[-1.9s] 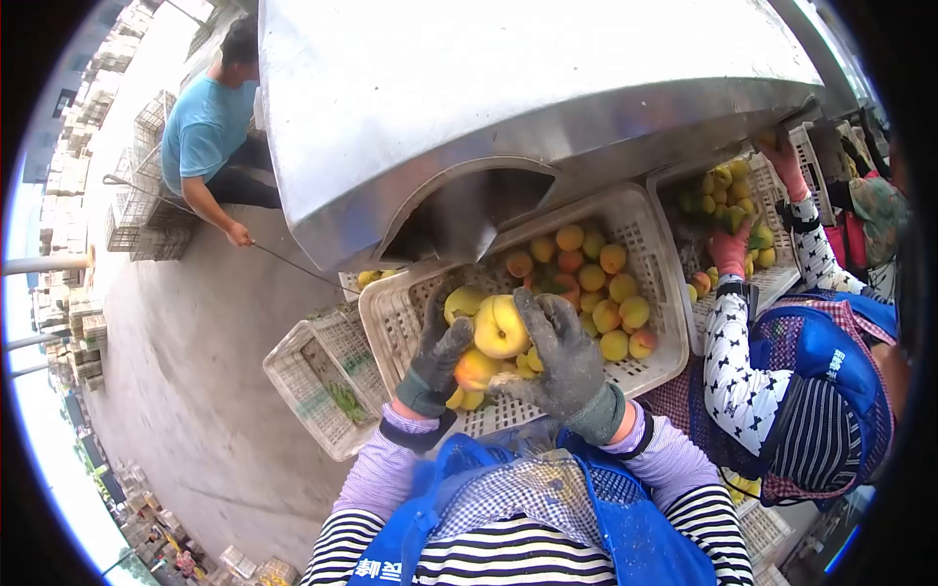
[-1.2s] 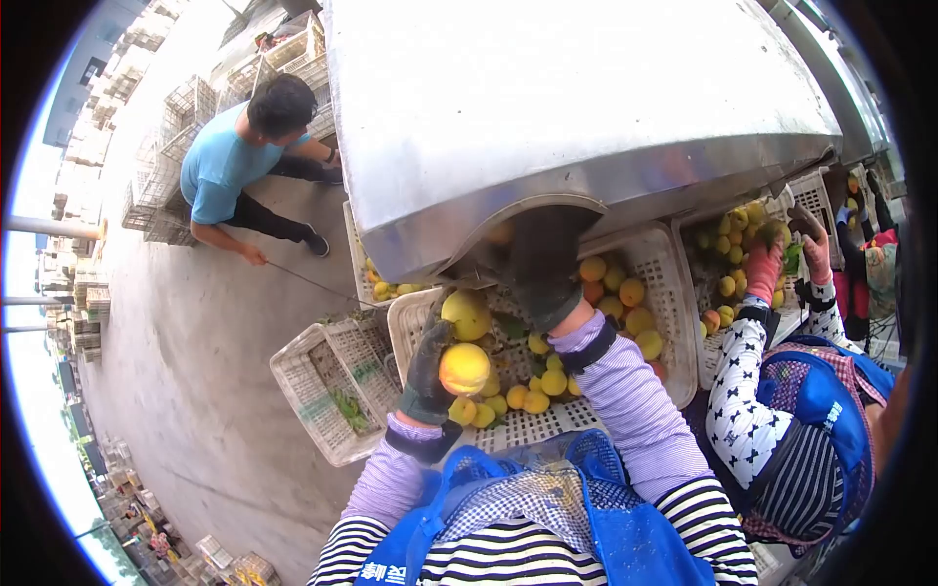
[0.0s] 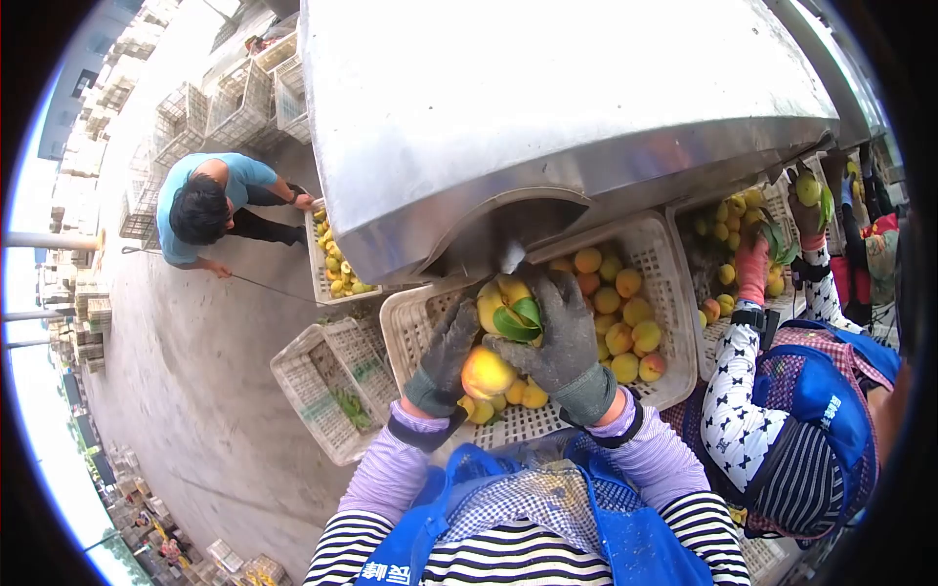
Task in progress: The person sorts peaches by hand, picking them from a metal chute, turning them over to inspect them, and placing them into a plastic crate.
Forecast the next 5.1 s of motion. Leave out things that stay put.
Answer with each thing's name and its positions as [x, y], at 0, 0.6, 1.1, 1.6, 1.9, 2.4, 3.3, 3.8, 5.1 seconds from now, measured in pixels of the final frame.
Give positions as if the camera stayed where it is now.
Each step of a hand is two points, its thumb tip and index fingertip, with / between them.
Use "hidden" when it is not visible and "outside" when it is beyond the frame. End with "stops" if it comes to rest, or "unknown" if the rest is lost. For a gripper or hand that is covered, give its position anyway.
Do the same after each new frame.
yellow-orange peach: [487, 372] [461, 338] [502, 325] hidden hidden hidden hidden hidden hidden
blushed yellow peach: hidden hidden hidden hidden hidden hidden [553, 353] [503, 278] hidden
yellow peach: hidden hidden hidden hidden hidden hidden [494, 327] [426, 326] hidden
yellow-green peach: hidden hidden hidden hidden hidden hidden [504, 378] [455, 370] [456, 336]
left hand: [476, 317]/[492, 287] [422, 306]/[450, 293] [491, 338]/[505, 302] [508, 326]/[492, 310] [539, 332]/[539, 309] [533, 284]/[522, 267] [479, 342]/[506, 317] [418, 359]/[445, 315] [417, 316]/[459, 303]
right hand: [491, 340]/[519, 270] [471, 340]/[489, 268] [496, 359]/[516, 292] [517, 255]/[522, 231] [559, 299]/[555, 296] [569, 288]/[572, 276] [536, 392]/[560, 310] [490, 315]/[518, 254] [467, 286]/[482, 236]

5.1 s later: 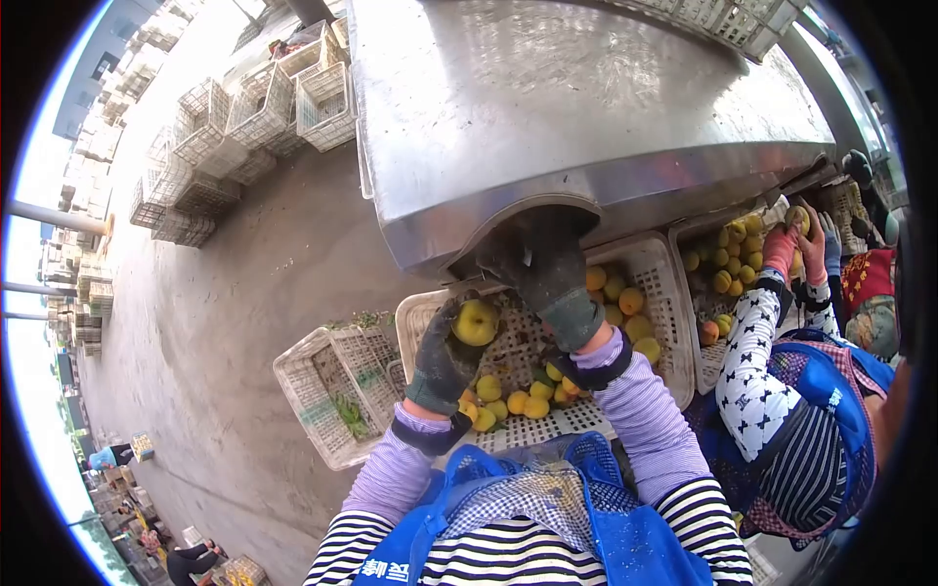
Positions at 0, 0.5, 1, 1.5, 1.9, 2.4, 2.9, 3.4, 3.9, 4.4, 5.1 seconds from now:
empty white plastic crate: [718, 19] [718, 19] [718, 19] [718, 19] [718, 19] [718, 19] [718, 19] [718, 19] outside outside [268, 336]
yellow-green peach: [475, 322] [517, 316] hidden hidden hidden hidden hidden hidden hidden hidden hidden
orange peach: hidden hidden hidden hidden [568, 271] [563, 310] hidden hidden hidden hidden hidden
red and yellow peach: hidden hidden hidden hidden [539, 315] [518, 339] [493, 315] [513, 249] hidden hidden hidden
left hand: [441, 301]/[478, 293] [506, 333]/[508, 302] [491, 315]/[493, 298] [553, 284]/[538, 266] [538, 297]/[545, 296] [532, 326]/[528, 303] [478, 315]/[488, 293] [470, 331]/[479, 310] unknown
right hand: [489, 274]/[503, 232] [504, 349]/[536, 289] [505, 237]/[521, 201] [592, 271]/[596, 266] [558, 280]/[563, 258] [550, 338]/[568, 288] [499, 271]/[520, 221] [496, 274]/[523, 235] [516, 350]/[525, 303] [643, 302]/[648, 282] [606, 292]/[608, 283]

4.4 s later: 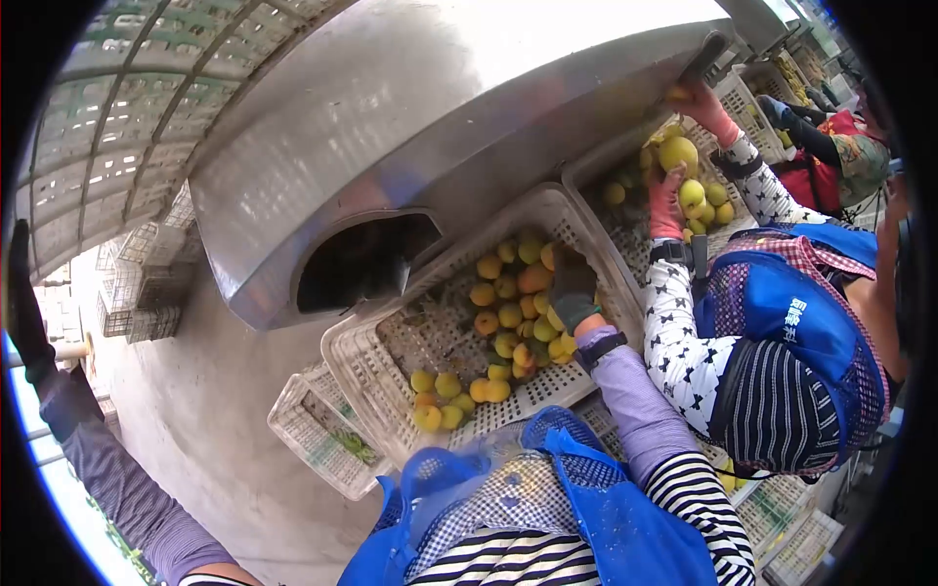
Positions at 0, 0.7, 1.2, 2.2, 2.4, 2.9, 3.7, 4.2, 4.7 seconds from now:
empty white plastic crate: [147, 117] [246, 403] [310, 439] [305, 453] stops
yellow-orange peach: hidden [512, 273] [475, 317] hidden hidden hidden hidden hidden hidden
yellow peach: hidden hidden hidden hidden hidden hidden [426, 341] [427, 396] [402, 359]
red-blushed peach: hidden hidden hidden hidden hidden hidden [389, 328] [361, 405] [340, 400]
yellow peach: hidden hidden hidden hidden hidden hidden [416, 374] [407, 432] [399, 421]
right hand: [553, 273]/[552, 250] [506, 276]/[510, 264] [466, 339]/[476, 297] [411, 268]/[420, 246] [525, 266]/[532, 259] [491, 254]/[509, 224] [434, 357]/[436, 308] [432, 426]/[418, 358] [396, 391]/[403, 322]

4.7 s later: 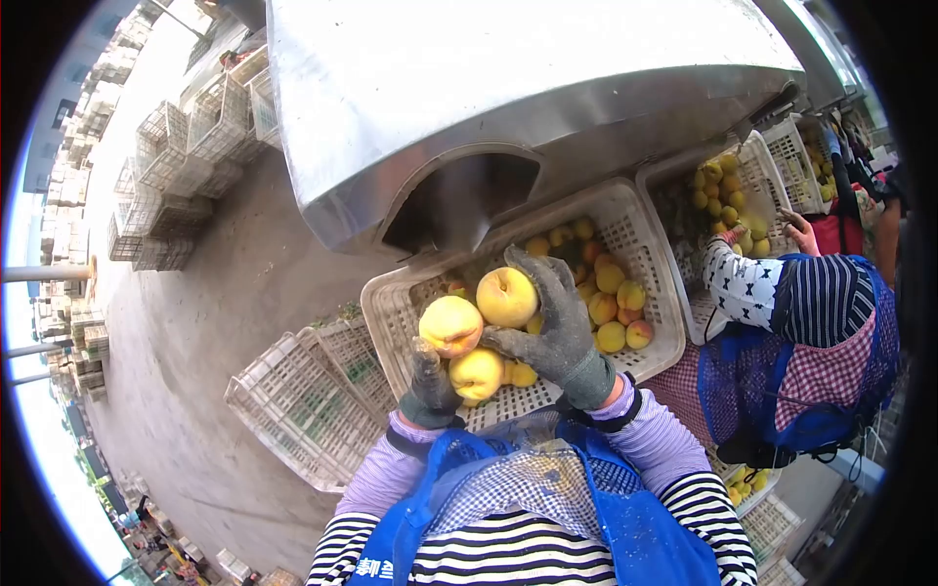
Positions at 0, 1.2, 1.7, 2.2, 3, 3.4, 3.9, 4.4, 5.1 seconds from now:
red-blushed peach: [450, 325] [450, 303] [433, 235] [443, 214] [465, 174] [465, 174] hidden hidden [446, 273]
yellow peach: [476, 374] [461, 367] [432, 330] [450, 301] [450, 249] [443, 224] hidden hidden hidden
left hand: [396, 341]/[465, 306] [442, 321]/[460, 292] [417, 294]/[429, 272] [427, 288]/[445, 268] [416, 282]/[445, 268] [424, 295]/[447, 285] [431, 303]/[454, 295] [439, 315]/[450, 297] [450, 304]/[453, 265]
right hand: [489, 336]/[517, 257] [459, 343]/[467, 262] [439, 257]/[457, 210] [436, 332]/[449, 258] [444, 278]/[464, 216] [437, 241]/[459, 200] [469, 197]/[470, 168] [480, 206]/[468, 183] [453, 303]/[483, 243]

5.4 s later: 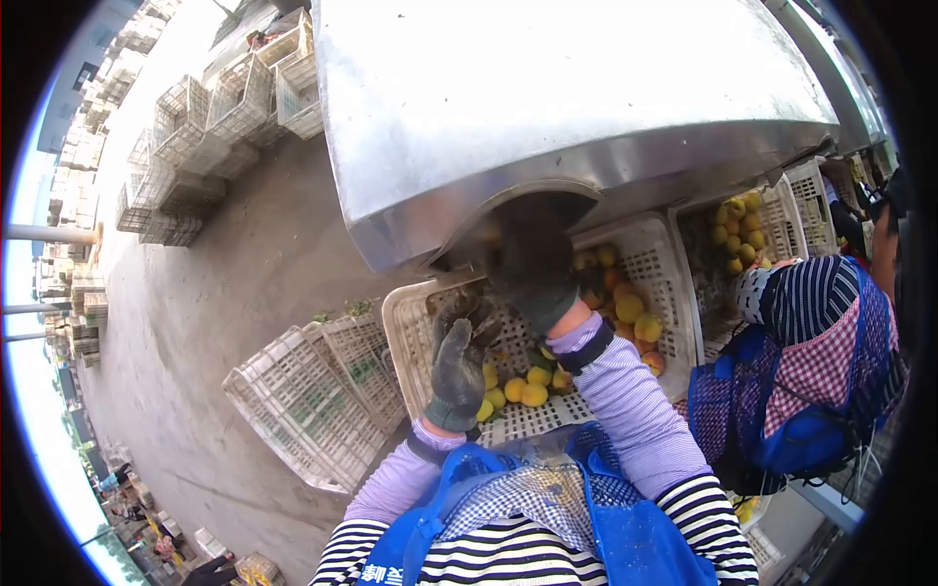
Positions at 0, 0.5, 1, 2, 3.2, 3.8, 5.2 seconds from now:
golden peach: hidden hidden hidden [482, 376] [482, 332] [495, 254] hidden
left hand: [463, 325]/[470, 294] [483, 297]/[490, 285] [541, 292]/[537, 269] [457, 343]/[488, 322] [481, 336]/[488, 307] [440, 311]/[486, 293] [491, 333]/[512, 310]
right hand: [481, 247]/[504, 207] [594, 281]/[592, 271] [597, 219]/[592, 221] [510, 291]/[534, 237] [487, 258]/[509, 211] [483, 271]/[507, 220] [545, 339]/[555, 291]

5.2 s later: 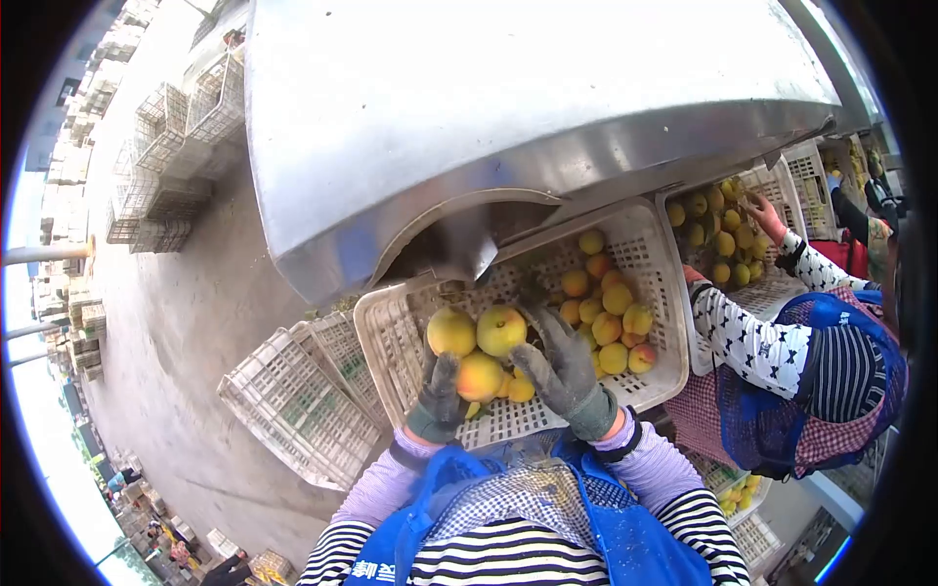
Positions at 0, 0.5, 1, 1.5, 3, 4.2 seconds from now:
yellow-green peach: [501, 331] [481, 351] [456, 266] hidden hidden hidden
pale yellow peach: [450, 333] [411, 373] [400, 337] [430, 346] hidden hidden
blushed yellow peach: [478, 377] [451, 425] [434, 385] [436, 410] [464, 349] hidden
left hand: [448, 354]/[477, 322] [417, 426]/[423, 335] [402, 374]/[403, 310] [383, 346]/[453, 328] [463, 362]/[454, 317] [524, 320]/[523, 318]
right hand: [508, 360]/[520, 304] [463, 399]/[487, 300] [444, 293]/[466, 242] [449, 334]/[456, 265] [459, 387]/[472, 299] [558, 293]/[559, 288]

